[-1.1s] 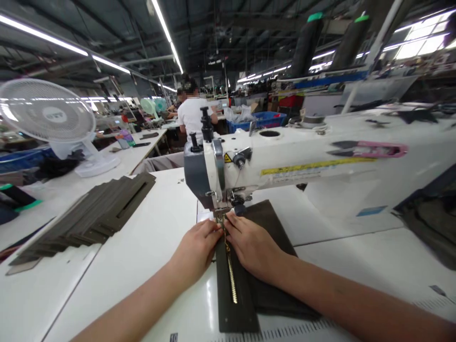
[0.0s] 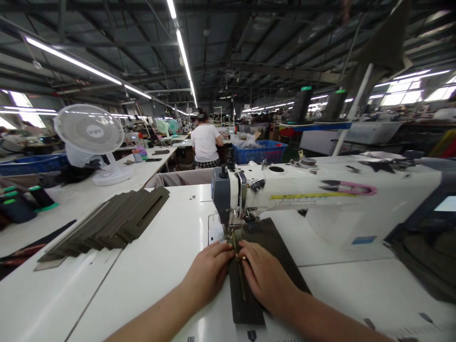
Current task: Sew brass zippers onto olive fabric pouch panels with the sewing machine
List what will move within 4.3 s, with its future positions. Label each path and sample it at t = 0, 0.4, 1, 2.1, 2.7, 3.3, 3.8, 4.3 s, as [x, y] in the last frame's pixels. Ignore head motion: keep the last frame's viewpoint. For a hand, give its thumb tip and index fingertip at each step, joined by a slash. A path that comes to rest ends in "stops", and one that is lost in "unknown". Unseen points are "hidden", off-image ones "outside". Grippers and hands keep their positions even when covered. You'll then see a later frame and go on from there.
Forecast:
olive pouch panel with brass zipper and facing: [264, 268] [264, 265] [263, 254] [264, 252] [261, 246] [261, 248] [261, 244] [262, 251]
left hand: [226, 263]/[237, 257] [228, 262]/[238, 257] [231, 269]/[240, 262] [233, 269]/[241, 265] [230, 256]/[239, 251] stops
right hand: [244, 259]/[236, 257] [242, 263]/[233, 251] [247, 253]/[240, 254] [244, 257]/[235, 243] [241, 240]/[235, 241] [238, 234]/[241, 237] [240, 228]/[241, 232] [237, 289]/[233, 250]

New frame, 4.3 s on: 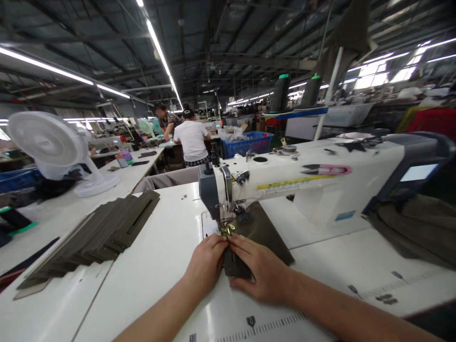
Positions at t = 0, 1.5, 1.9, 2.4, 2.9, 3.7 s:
olive pouch panel with brass zipper and facing: [255, 239] [253, 231] [251, 224] [249, 222] [247, 218] [245, 218]
left hand: [222, 250]/[231, 244] [224, 251]/[229, 251] [223, 243]/[227, 243] [224, 243]/[228, 243] [224, 236]/[225, 239] [223, 235]/[224, 240]
right hand: [233, 280]/[227, 244] [242, 255]/[232, 248] [238, 244]/[229, 239] [235, 242]/[228, 234] [234, 235]/[228, 233] [232, 235]/[227, 233]

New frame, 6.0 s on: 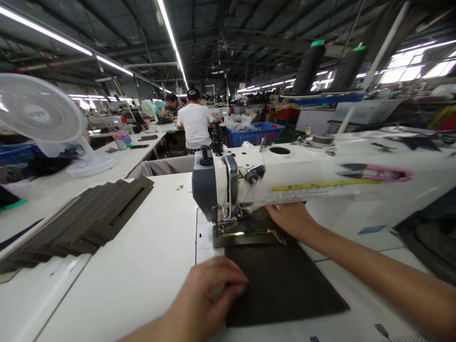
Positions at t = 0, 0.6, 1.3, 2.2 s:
olive pouch panel with brass zipper and facing: [271, 269] [270, 267] [264, 260] [264, 257]
left hand: [241, 277]/[252, 281] [216, 245]/[221, 245] [217, 240]/[221, 243] [215, 239]/[220, 243]
right hand: [260, 204]/[259, 203] [234, 245]/[225, 236] [233, 238]/[225, 236] [232, 237]/[224, 237]

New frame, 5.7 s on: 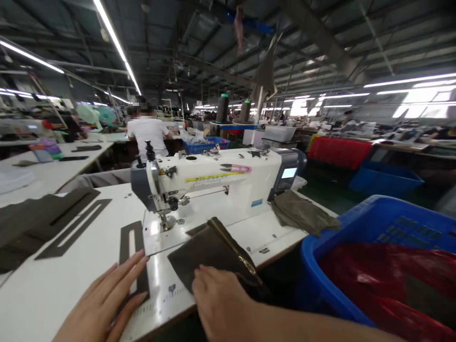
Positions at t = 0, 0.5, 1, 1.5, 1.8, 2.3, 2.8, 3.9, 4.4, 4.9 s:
olive pouch panel with brass zipper: [210, 256] [205, 272] [209, 288] [225, 236] [209, 270] [207, 250] [210, 245] [205, 252] [204, 253] [204, 255]
olive slotted zipper facing strip: [133, 255] [128, 266] [128, 266] [128, 266] [128, 266] [128, 266] [128, 266] [128, 266] [128, 266] [134, 300]
left hand: [138, 303]/[148, 266] [210, 251]/[216, 251] [209, 236]/[210, 242] [187, 238]/[194, 237] [180, 292]/[182, 252] [192, 294]/[179, 240] [191, 294]/[180, 237] [188, 293]/[180, 237] [177, 320]/[177, 281] outside/[137, 288]
right hand: [200, 293]/[198, 288] [188, 316]/[193, 302] [245, 255]/[244, 264] [219, 300]/[205, 291] [211, 247]/[216, 248] [215, 216]/[216, 220] [215, 217]/[217, 215] [185, 249]/[186, 227] [190, 252]/[180, 236] [185, 253]/[173, 241]

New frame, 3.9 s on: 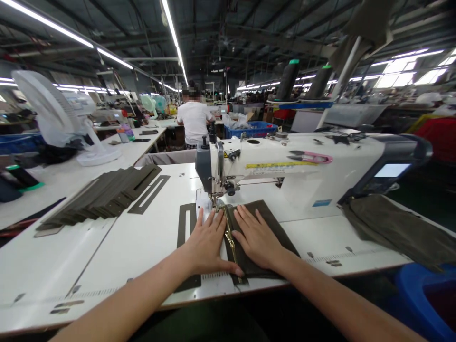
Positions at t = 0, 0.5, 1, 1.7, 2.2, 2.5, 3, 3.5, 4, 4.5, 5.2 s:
olive pouch panel with brass zipper: [256, 239] [255, 240] [255, 243] [257, 248] [256, 246] [253, 244] [253, 236] [255, 244] [248, 234] [246, 226] [245, 230]
olive slotted zipper facing strip: [187, 237] [187, 237] [194, 262] [229, 256] [227, 254] [224, 251] [222, 240] [225, 248] [223, 241] [223, 232] [222, 236]
left hand: [242, 273]/[230, 218] [236, 296]/[233, 260] [180, 296]/[197, 253] [211, 237]/[222, 227] [214, 235]/[220, 235] [216, 236]/[223, 226] [217, 236]/[222, 227] [215, 231]/[225, 223] [212, 223]/[221, 217] [213, 218]/[221, 213] [213, 217]/[221, 212]
right hand: [235, 231]/[235, 211] [240, 235]/[229, 218] [236, 235]/[223, 221] [232, 240]/[221, 222] [231, 236]/[223, 219] [224, 233]/[217, 214] [225, 229]/[219, 211] [229, 239]/[219, 221] [227, 230]/[217, 213] stops

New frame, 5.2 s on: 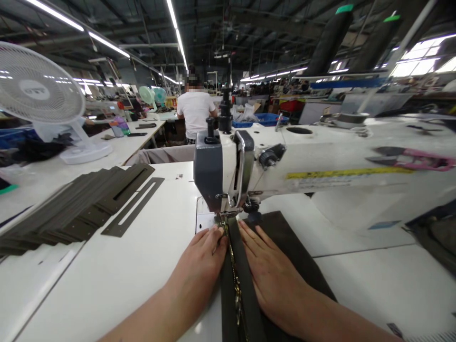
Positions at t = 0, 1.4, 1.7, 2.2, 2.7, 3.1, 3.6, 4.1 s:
olive pouch panel with brass zipper: [274, 274] [272, 256] [274, 258] [273, 249] [263, 233] stops
olive slotted zipper facing strip: [236, 280] [231, 260] [231, 252] [232, 246] [229, 229] [227, 230] [228, 231] [228, 225]
left hand: [222, 250]/[233, 240] [216, 252]/[229, 242] [219, 265]/[233, 257] [222, 257]/[233, 252] [218, 238]/[226, 235] [219, 239]/[227, 241] [234, 277]/[241, 268] [226, 264]/[234, 264]
right hand: [243, 266]/[227, 240] [240, 312]/[230, 287] [243, 319]/[226, 307] [242, 304]/[230, 297] [234, 269]/[226, 270] [228, 246]/[227, 242] [236, 225]/[232, 228] [236, 216]/[236, 222]

